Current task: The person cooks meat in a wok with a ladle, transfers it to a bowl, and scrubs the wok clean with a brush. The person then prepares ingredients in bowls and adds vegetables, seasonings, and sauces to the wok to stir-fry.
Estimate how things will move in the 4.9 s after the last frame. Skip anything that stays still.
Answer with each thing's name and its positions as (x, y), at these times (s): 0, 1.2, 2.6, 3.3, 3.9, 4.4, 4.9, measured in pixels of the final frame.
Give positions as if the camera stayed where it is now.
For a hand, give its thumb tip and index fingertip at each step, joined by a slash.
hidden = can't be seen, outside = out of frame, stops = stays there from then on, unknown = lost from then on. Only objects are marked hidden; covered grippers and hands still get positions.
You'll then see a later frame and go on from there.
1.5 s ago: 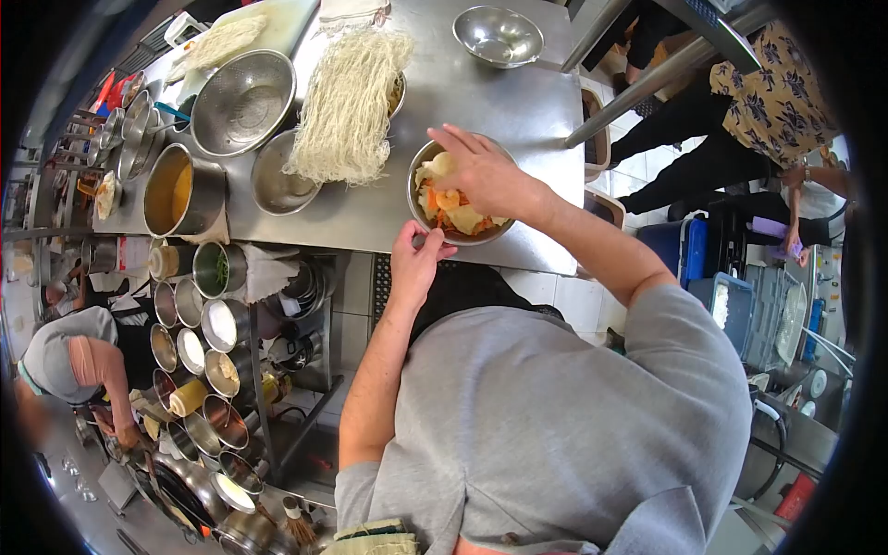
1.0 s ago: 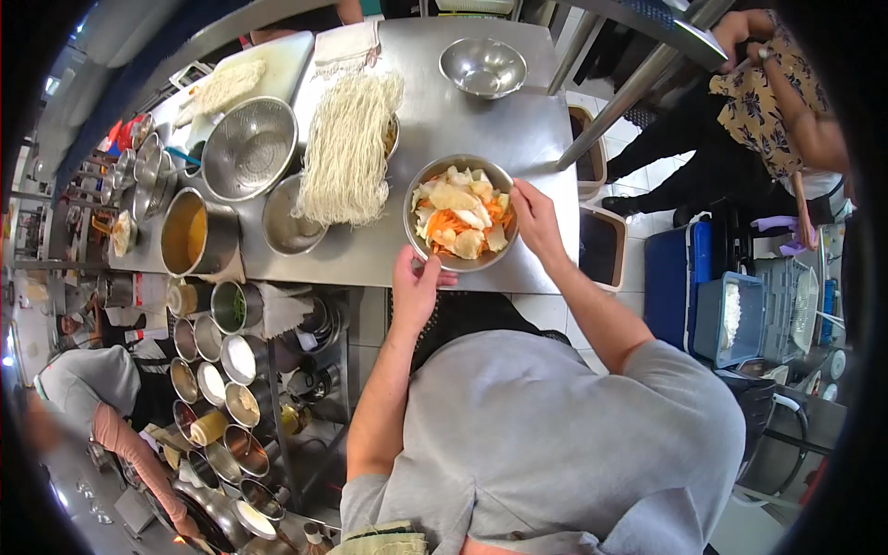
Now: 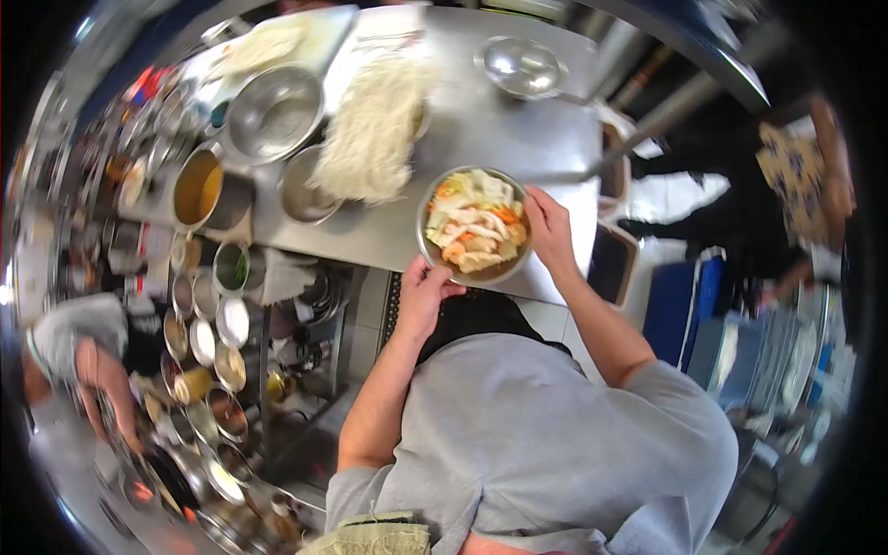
steel bowl of chopped vegetables: (475, 226) outside outside outside stops
left hand: (447, 268)/(449, 259) outside outside outside outside stops
right hand: (529, 197)/(525, 188) outside outside outside outside outside outside

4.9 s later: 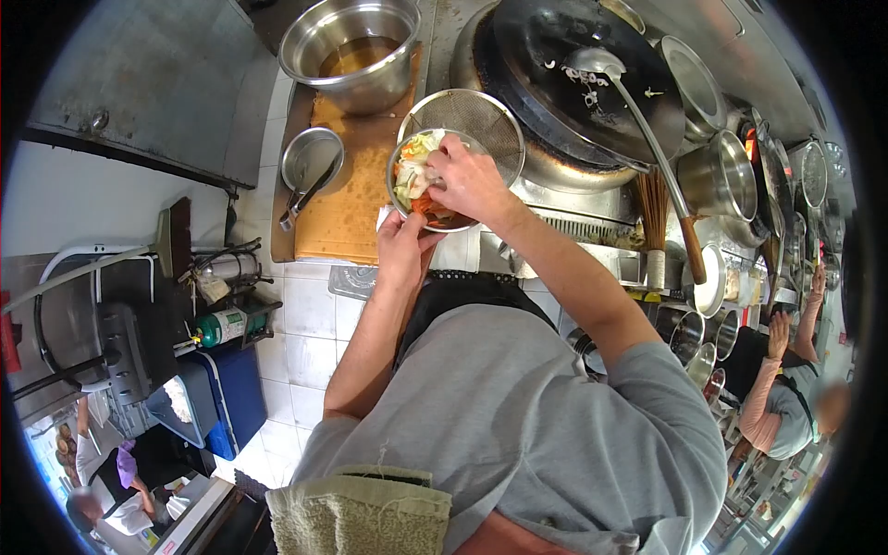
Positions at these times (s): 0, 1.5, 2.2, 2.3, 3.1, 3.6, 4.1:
steel bowl of chopped vegetables: (437, 180) (461, 167) (479, 170) (486, 167) (574, 263) (556, 486) (493, 546)
left hand: (421, 213)/(425, 204) (428, 202)/(435, 192) (447, 202)/(452, 192) (449, 203)/(453, 192) (514, 261)/(523, 236) (563, 419)/(558, 415) (549, 449)/(549, 447)
right hand: (436, 187)/(436, 164) (512, 147)/(510, 142) (532, 159)/(528, 153) (537, 159)/(534, 151) (604, 280)/(603, 279) (541, 499)/(538, 499) outside

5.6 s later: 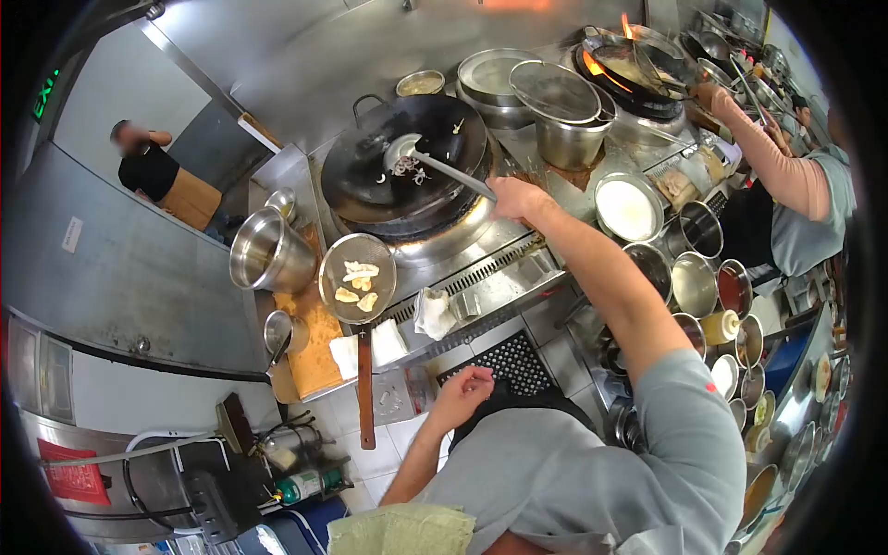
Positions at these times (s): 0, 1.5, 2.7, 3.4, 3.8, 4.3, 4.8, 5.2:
long steel ladle with wooden handle: (458, 175) hidden hidden hidden hidden hidden (769, 478) (623, 239)
bunch of white scallion pieces: hidden hidden hidden hidden hidden hidden (792, 394) (541, 132)
left hand: (487, 387)/(487, 382) (599, 384)/(598, 380) (529, 382)/(529, 382) (520, 379)/(515, 382) (525, 379)/(521, 378) (524, 380)/(522, 377) (550, 387)/(546, 384) (578, 367)/(576, 364)

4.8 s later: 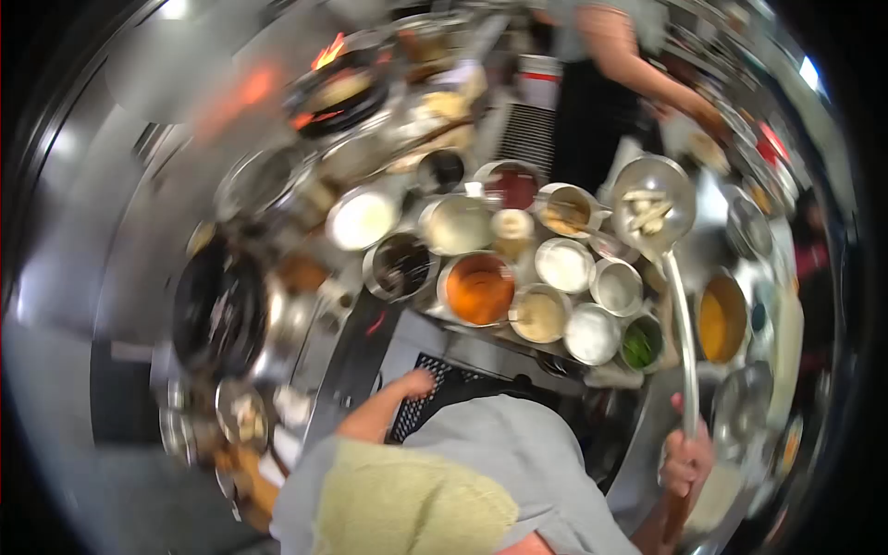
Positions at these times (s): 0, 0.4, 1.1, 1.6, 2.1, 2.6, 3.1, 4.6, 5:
long steel ladle with wooden handle: (681, 319) (273, 293) (227, 313) (244, 291) (518, 358) (523, 357) (417, 323) (214, 203) (196, 226)
bunch of white scallion pieces: (645, 211) (246, 235) (210, 320) stops
left hand: (430, 393)/(426, 393) (380, 380)/(382, 377) (235, 359)/(215, 348) (217, 342)/(219, 344) (222, 338)/(222, 343) (222, 339)/(223, 342) (222, 340)/(225, 346) (263, 423)/(262, 418) (249, 414)/(248, 408)
right hand: (688, 444)/(676, 399) (311, 338)/(306, 313) (248, 333)/(244, 313) (266, 344)/(266, 321) (523, 435)/(535, 387) (541, 396)/(537, 376) (474, 379)/(460, 346) (214, 196)/(219, 196) (204, 203)/(200, 219)

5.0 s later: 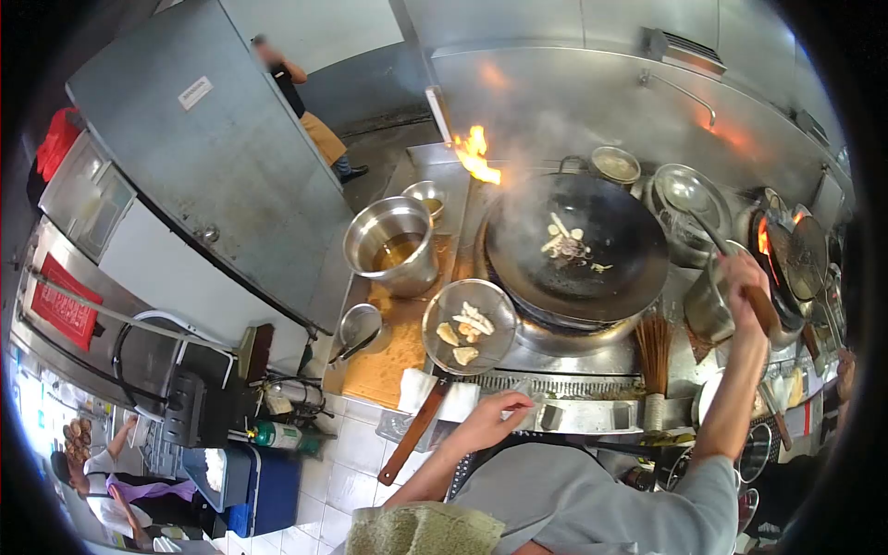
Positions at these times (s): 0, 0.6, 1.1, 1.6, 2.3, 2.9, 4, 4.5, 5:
long steel ladle with wooden handle: (713, 239) (696, 257) (711, 225) (730, 231) (646, 277) (650, 274) (726, 244) (675, 299) (653, 365)
left hand: (524, 411)/(530, 405) (531, 417)/(538, 412) (511, 427)/(515, 420) (536, 417)/(542, 410) (594, 331)/(586, 325) (594, 329)/(590, 329) (591, 373)/(595, 349) (573, 456)/(585, 449) (592, 489)/(601, 485)
right hand: (744, 251)/(725, 248) (699, 309)/(700, 285) (707, 224)/(711, 231) (743, 227)/(747, 237) (643, 307)/(645, 297) (661, 326)/(660, 290) (726, 257)/(729, 264) (668, 351)/(676, 321) (633, 404)/(642, 373)

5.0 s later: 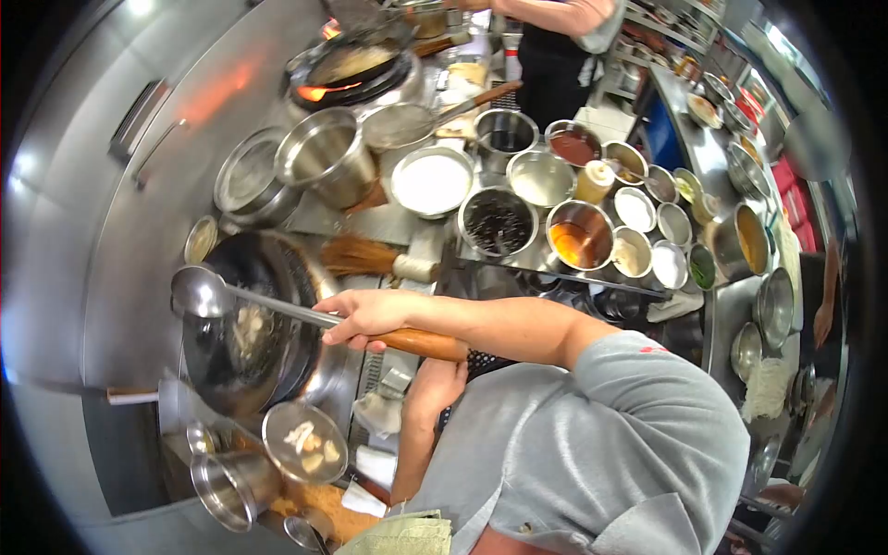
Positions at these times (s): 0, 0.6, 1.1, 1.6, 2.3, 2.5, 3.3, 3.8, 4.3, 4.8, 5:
long steel ladle with wooden handle: (305, 315) (583, 164) (594, 152) (601, 137) (599, 140) (599, 142) (596, 187) (599, 210) (608, 215) (617, 214) (622, 214)
small metal sauce spoon: (501, 239) (501, 239) (503, 234) (488, 228) (484, 235) (481, 231) (491, 239) (486, 236) (477, 216) stops
left hand: (466, 363)/(467, 349) (508, 255)/(502, 257) (508, 242)/(493, 248) (498, 239)/(487, 243) (479, 237)/(472, 249) (472, 233)/(466, 245) (482, 235)/(480, 248) (462, 251)/(467, 264) (466, 246)/(463, 248) stops
right hand: (336, 348)/(319, 322) (599, 191)/(585, 175) (606, 164)/(608, 166) (628, 157)/(613, 152) (628, 160)/(609, 152) (626, 160)/(610, 153) (641, 220)/(613, 207) (643, 236)/(621, 230) (649, 238)/(629, 231) (655, 239)/(632, 228) (658, 237)/(635, 228)

